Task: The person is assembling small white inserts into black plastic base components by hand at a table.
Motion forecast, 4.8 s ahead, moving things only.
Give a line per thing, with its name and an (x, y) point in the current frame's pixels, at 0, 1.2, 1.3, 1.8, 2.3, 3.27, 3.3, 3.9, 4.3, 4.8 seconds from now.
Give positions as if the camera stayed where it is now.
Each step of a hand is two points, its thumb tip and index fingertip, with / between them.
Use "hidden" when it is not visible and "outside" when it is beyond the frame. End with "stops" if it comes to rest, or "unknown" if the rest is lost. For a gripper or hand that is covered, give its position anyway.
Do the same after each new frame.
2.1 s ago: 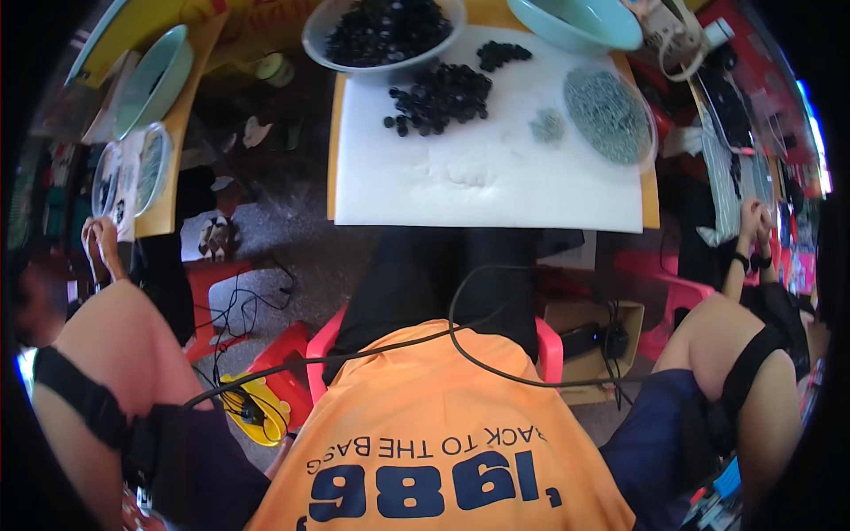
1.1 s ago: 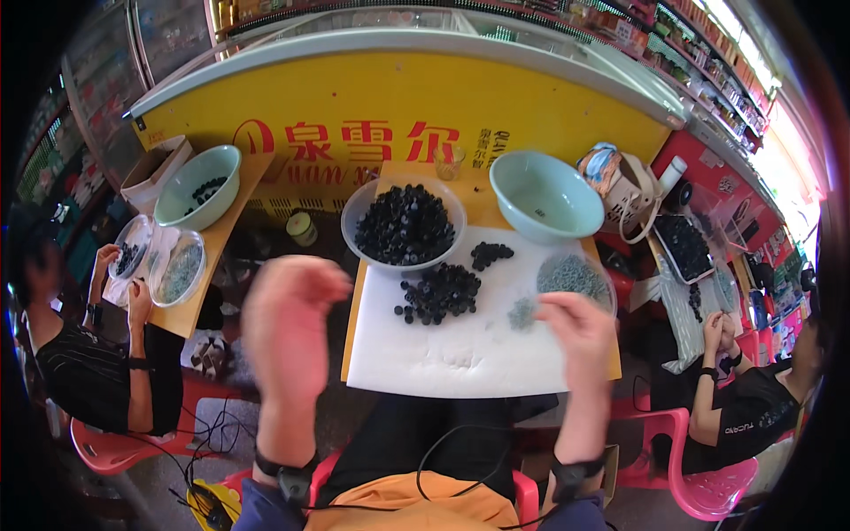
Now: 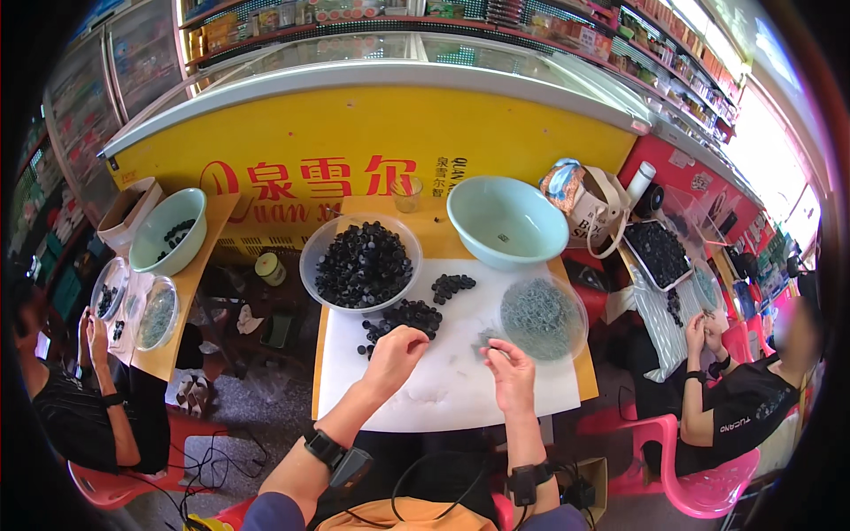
small black plastic insert: (486, 349) (483, 416) (480, 415) (471, 414) (453, 420) (431, 418) (431, 418) (438, 415) (450, 405) (459, 411)
left hand: (423, 344)/(423, 338) (476, 410)/(476, 410) (473, 412)/(473, 411) (464, 404)/(463, 407) (443, 411)/(447, 420) (419, 413)/(427, 415) (419, 413)/(427, 415) (427, 411)/(432, 414) (400, 361)/(396, 348) (394, 349)/(392, 338)
right hand: (488, 351)/(487, 343) (488, 415)/(484, 405) (485, 416)/(482, 406) (471, 418)/(477, 406) (455, 422)/(459, 411) (435, 423)/(438, 410) (435, 424)/(437, 411) (439, 421)/(441, 408) (449, 411)/(450, 402) (459, 416)/(461, 406)

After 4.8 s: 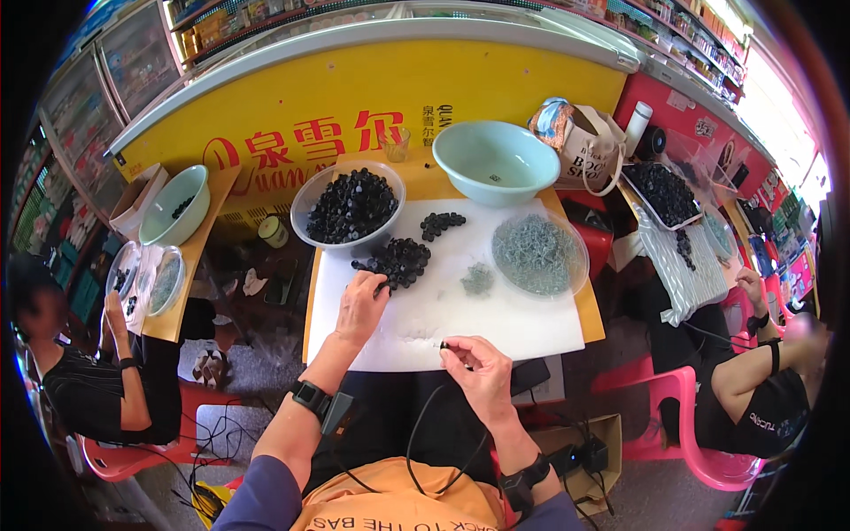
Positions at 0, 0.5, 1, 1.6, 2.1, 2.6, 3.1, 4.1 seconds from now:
small black plastic insert: (444, 345) (402, 380) (400, 377) (404, 381) (404, 380) (405, 381) (404, 381) (396, 386)
round black plastic cap: hidden (377, 376) (383, 377) (389, 379) (391, 380) stops
left hand: (384, 290)/(382, 280) (365, 371)/(370, 362) (372, 375)/(383, 365) (376, 376)/(384, 366) (379, 381)/(386, 366) (378, 382)/(386, 369) stops
right hand: (444, 351)/(446, 340) (401, 387)/(401, 371) (403, 386)/(403, 372) (404, 389)/(406, 374) (405, 387)/(407, 375) (405, 386)/(408, 372) (405, 387)/(405, 375) (397, 393)/(400, 379)

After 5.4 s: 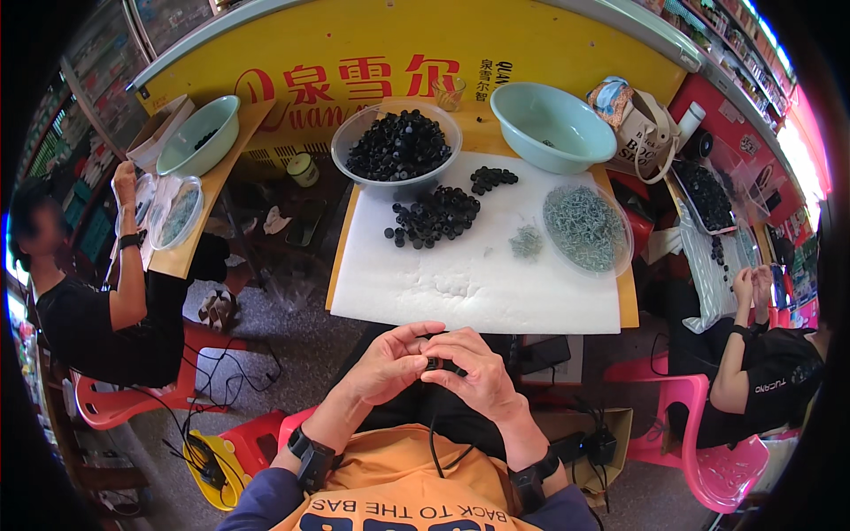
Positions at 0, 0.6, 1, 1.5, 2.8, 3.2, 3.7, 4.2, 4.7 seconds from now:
round black plastic cap: (433, 362) (448, 364) (462, 365) (471, 342) (474, 303) (467, 296) (466, 296) (463, 300) (429, 286)
left hand: (423, 357)/(437, 322) (442, 353)/(457, 324) (445, 364)/(462, 329) (457, 352)/(471, 323) (464, 316)/(475, 287) (462, 307)/(469, 282) (454, 300)/(466, 283) (452, 305)/(463, 289) (445, 308)/(452, 292)
right hand: (422, 376)/(427, 350) (429, 366)/(437, 347) (459, 376)/(446, 353) (495, 337)/(449, 329) (503, 294)/(452, 298) (476, 302)/(479, 284) (473, 307)/(476, 288) (470, 308)/(477, 286) (489, 312)/(475, 300)

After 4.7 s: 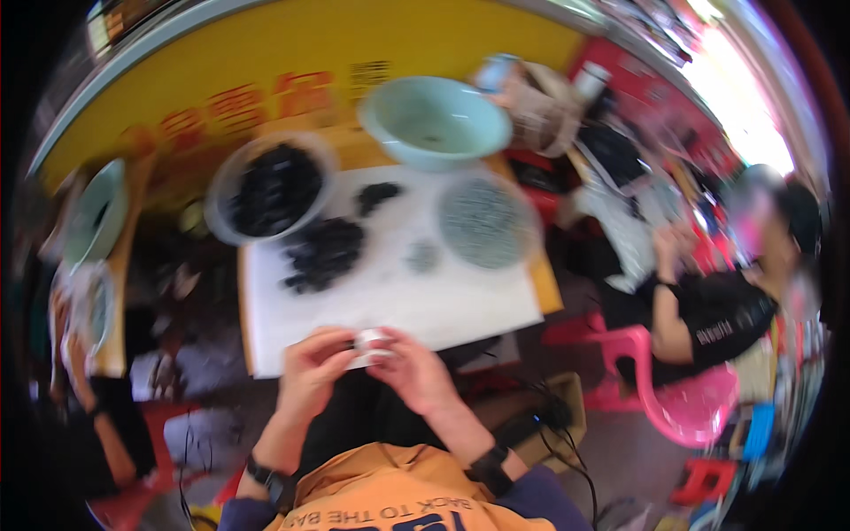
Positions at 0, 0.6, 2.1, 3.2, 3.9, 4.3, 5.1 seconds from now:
small black plastic insert: hidden hidden hidden (424, 286) (405, 303) (402, 299) (397, 289)
round black plastic cap: (326, 334) (298, 322) (333, 329) hidden hidden hidden hidden
left hand: (346, 353)/(348, 336) (295, 325)/(299, 307) (309, 320)/(309, 313) (364, 274)/(366, 266) (365, 277)/(367, 272) (365, 280)/(365, 274) (369, 283)/(368, 277)
right hand: (393, 338)/(376, 327) (374, 323)/(358, 316) (331, 279)/(328, 272) (420, 288)/(429, 281) (400, 306)/(398, 298) (402, 298)/(395, 292) (395, 292)/(390, 283)

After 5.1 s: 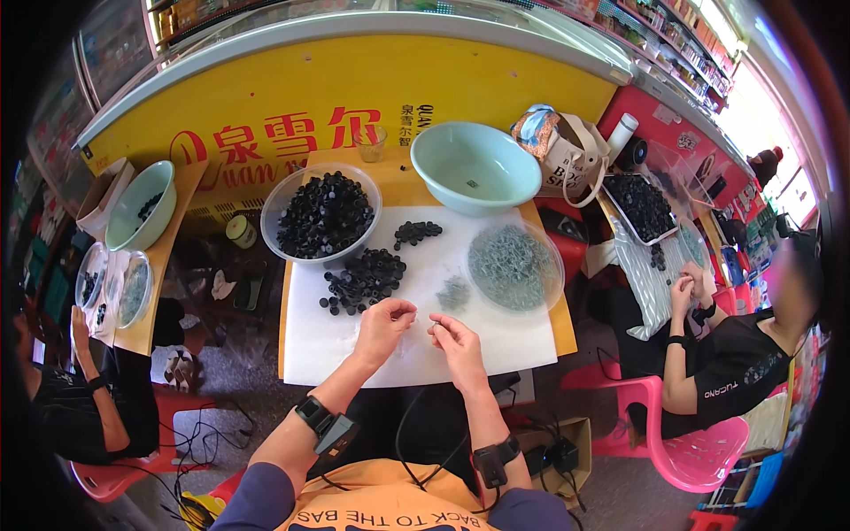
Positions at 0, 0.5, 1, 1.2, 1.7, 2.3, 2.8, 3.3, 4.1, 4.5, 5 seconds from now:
small black plastic insert: (436, 323) (434, 335) (430, 341) (428, 341) (420, 348) (409, 350) (411, 355) (409, 360) (417, 354) (408, 357) (405, 360)
left hand: (411, 313)/(411, 307) (417, 326)/(420, 326) (419, 337)/(421, 337) (417, 335)/(421, 334) (406, 342)/(409, 348) (396, 344)/(402, 348) (398, 347)/(406, 351) (396, 354)/(404, 355) (356, 336)/(360, 328) (376, 352)/(372, 337) (367, 351)/(372, 335)
right hand: (434, 325)/(430, 317) (439, 339)/(429, 325) (428, 347)/(423, 330) (426, 347)/(421, 329) (420, 352)/(417, 334) (413, 357)/(415, 333) (412, 362)/(416, 347) (410, 365)/(414, 349) (416, 361)/(419, 348) (410, 363)/(414, 350) (407, 367)/(409, 352)

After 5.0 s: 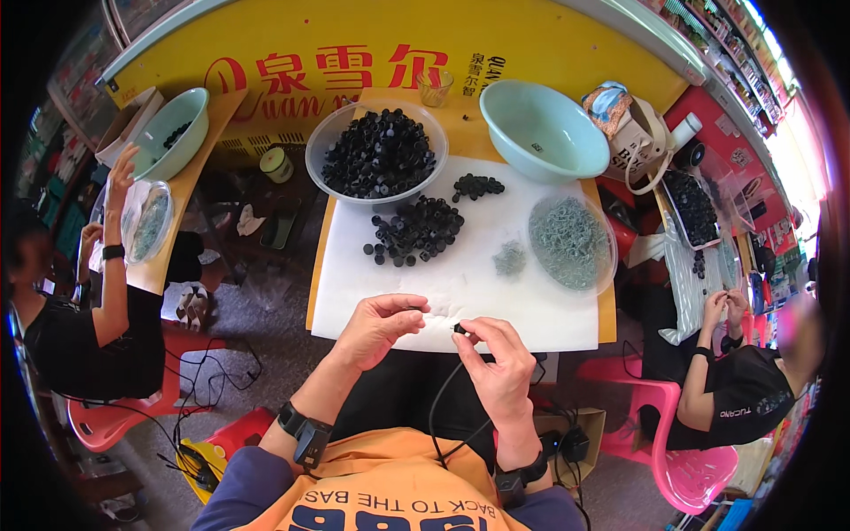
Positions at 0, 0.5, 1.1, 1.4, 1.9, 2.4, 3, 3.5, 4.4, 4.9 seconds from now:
small black plastic insert: (460, 328) (451, 336) (438, 335) (436, 336) (435, 335) (435, 335) (430, 341) (432, 353) (428, 360) (425, 360)
round black plastic cap: (419, 315) (428, 325) (422, 326) (425, 328) (430, 331) (430, 331) (427, 339) (431, 353) (427, 360) (422, 360)
left hand: (413, 311)/(420, 293) (416, 324)/(430, 309) (409, 326)/(419, 312) unknown
right hand: (459, 335)/(466, 320) (450, 345)/(458, 329) (439, 344)/(448, 331) (437, 343)/(446, 330) (436, 342)/(444, 328) (436, 342)/(444, 327) (430, 352)/(442, 332) (428, 367)/(429, 340) (423, 374)/(423, 348) (417, 377)/(419, 350)

